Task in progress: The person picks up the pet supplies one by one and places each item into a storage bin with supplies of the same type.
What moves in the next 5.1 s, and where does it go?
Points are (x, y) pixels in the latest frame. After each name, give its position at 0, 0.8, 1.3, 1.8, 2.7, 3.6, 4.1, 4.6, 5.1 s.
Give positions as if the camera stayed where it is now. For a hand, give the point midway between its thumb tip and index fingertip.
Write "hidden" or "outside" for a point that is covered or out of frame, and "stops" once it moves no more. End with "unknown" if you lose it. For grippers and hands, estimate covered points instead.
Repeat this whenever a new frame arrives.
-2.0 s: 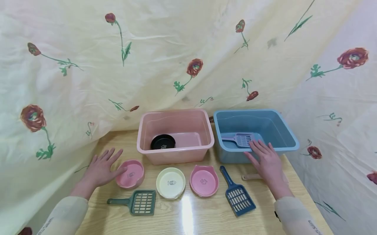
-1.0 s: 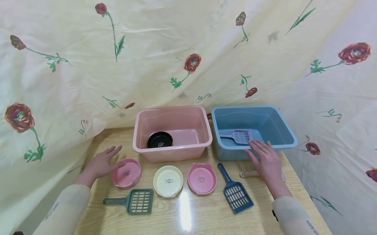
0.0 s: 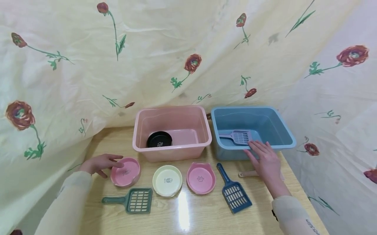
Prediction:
pink pet bowl with fish print: (125, 172) (126, 172) (127, 174) (126, 174) (108, 141) (169, 124) (181, 131) (186, 136) (188, 138)
left hand: (128, 161) (128, 164) (127, 166) (125, 165) (110, 130) (171, 112) (184, 121) (189, 127) (192, 130)

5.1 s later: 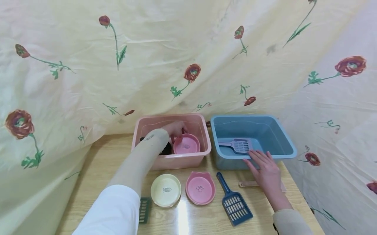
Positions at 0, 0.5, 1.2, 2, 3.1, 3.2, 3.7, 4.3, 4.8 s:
left hand: (191, 137) (190, 133) (184, 131) (155, 168) (159, 179) (160, 180) (163, 180) stops

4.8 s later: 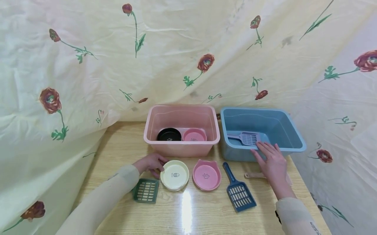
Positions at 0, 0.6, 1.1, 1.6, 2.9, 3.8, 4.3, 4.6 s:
cream pet bowl: (175, 175) (175, 175) (174, 175) (168, 174) (163, 139) (168, 124) (171, 132) (172, 132)
left hand: (172, 168) (172, 167) (170, 167) (164, 166) (160, 126) (168, 113) (171, 124) (170, 122)

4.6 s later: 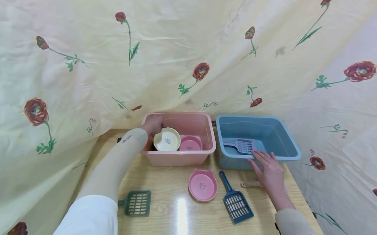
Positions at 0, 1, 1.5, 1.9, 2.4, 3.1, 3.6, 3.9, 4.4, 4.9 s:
left hand: (165, 130) (168, 128) (160, 140) (161, 151) (168, 173) (185, 177) (190, 176) (195, 177) (200, 177) (205, 178)

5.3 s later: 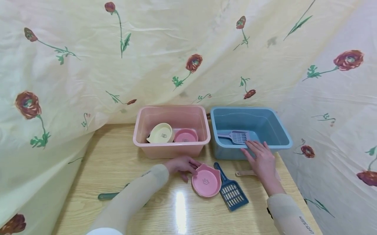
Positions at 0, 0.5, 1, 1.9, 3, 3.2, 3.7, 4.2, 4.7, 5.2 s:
pink cat-ear bowl with paw print: (206, 181) (208, 183) (208, 184) (210, 184) (203, 184) (201, 185) (192, 182) (185, 158) (183, 132) (184, 123)
left hand: (206, 171) (207, 172) (207, 173) (209, 173) (201, 174) (199, 174) (191, 167) (184, 142) (182, 119) (183, 112)

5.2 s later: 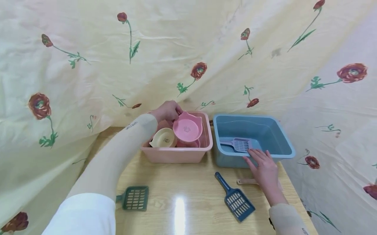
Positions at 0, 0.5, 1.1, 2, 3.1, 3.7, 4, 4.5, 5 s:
pink cat-ear bowl with paw print: (187, 128) (188, 136) (190, 140) stops
left hand: (187, 117) (187, 129) (191, 133) (188, 130) (163, 136) (161, 148) (159, 149) (157, 151) (148, 154)

